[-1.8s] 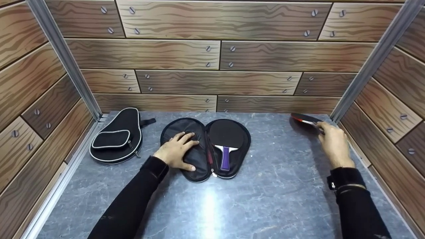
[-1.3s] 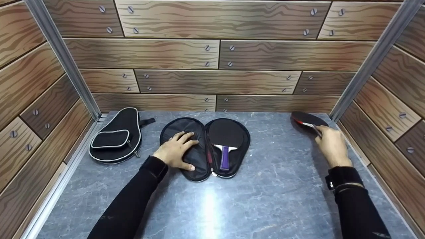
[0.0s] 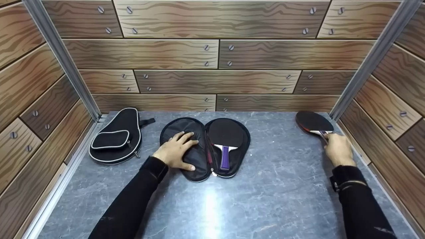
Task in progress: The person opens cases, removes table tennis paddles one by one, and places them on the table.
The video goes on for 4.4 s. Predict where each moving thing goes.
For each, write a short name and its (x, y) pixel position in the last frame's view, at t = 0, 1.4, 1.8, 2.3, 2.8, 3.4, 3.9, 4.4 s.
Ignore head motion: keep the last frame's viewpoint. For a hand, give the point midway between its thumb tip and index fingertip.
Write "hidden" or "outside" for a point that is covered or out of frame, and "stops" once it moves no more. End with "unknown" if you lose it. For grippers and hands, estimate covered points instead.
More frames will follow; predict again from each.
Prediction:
right hand: (328, 143) (317, 133) (302, 129) (282, 132) (267, 136) (249, 146) (237, 155) (229, 165)

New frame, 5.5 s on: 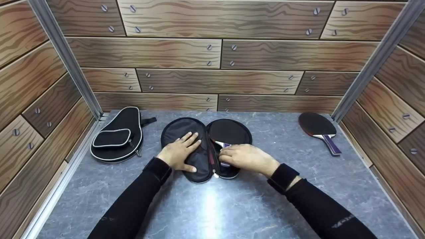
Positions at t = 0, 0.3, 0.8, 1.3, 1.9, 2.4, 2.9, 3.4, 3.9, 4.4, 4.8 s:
table tennis paddle with purple handle: (228, 136) (228, 134) (230, 129) (233, 123) (243, 118) (261, 115) (276, 118) (280, 119) (283, 124) stops
right hand: (230, 162) (233, 156) (238, 143) (247, 131) (259, 125) (275, 122) (289, 123) (294, 127) (292, 135) (290, 143) (289, 146)

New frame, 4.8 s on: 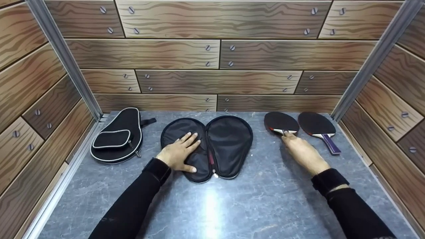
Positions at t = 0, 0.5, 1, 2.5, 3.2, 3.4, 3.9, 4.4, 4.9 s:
right hand: (289, 146) (291, 148) (289, 150) (241, 159) (238, 167) (238, 168) (236, 170) (234, 172) (230, 175)

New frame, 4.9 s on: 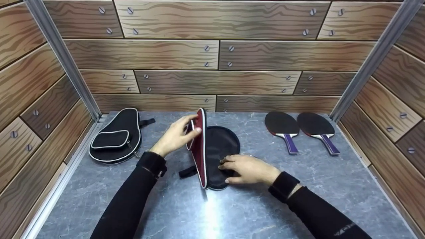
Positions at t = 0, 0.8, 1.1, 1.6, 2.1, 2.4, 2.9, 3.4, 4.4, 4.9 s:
red paddle case with black lining: (210, 151) (212, 151) (213, 153) (214, 155) (214, 155) (215, 154) (224, 146) (237, 137) (244, 132) (244, 132)
left hand: (206, 125) (211, 138) (213, 139) (216, 142) (216, 144) (215, 144) (213, 147) (211, 152) (182, 136) (150, 138)
right hand: (228, 176) (239, 174) (243, 170) (238, 167) (221, 183) (221, 182) (229, 173) (240, 162) (246, 156) (246, 156)

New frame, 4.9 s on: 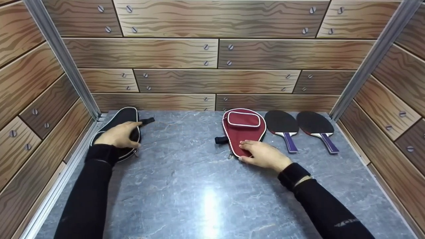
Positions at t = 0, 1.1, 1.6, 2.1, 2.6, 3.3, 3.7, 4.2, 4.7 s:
black paddle case with white trim: (118, 134) (119, 135) (125, 136) (135, 137) (146, 138) (161, 142) (165, 145) (168, 147) (174, 151)
left hand: (150, 137) (129, 142) (135, 141) (146, 142) (158, 143) (176, 147) (180, 148) (183, 150) (188, 154)
right hand: (245, 154) (246, 155) (243, 155) (238, 155) (232, 156) (222, 157) (216, 158) (210, 160) (210, 162)

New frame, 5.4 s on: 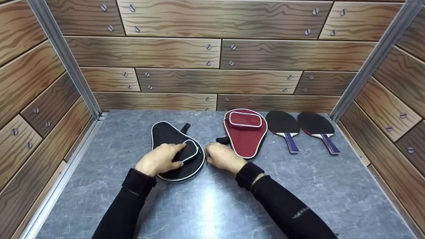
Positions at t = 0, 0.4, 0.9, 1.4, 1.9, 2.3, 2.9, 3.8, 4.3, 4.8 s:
right hand: (216, 161) (216, 160) (217, 165) (211, 175) (214, 170) (221, 161) (222, 153) (222, 149) (222, 152) (221, 154)

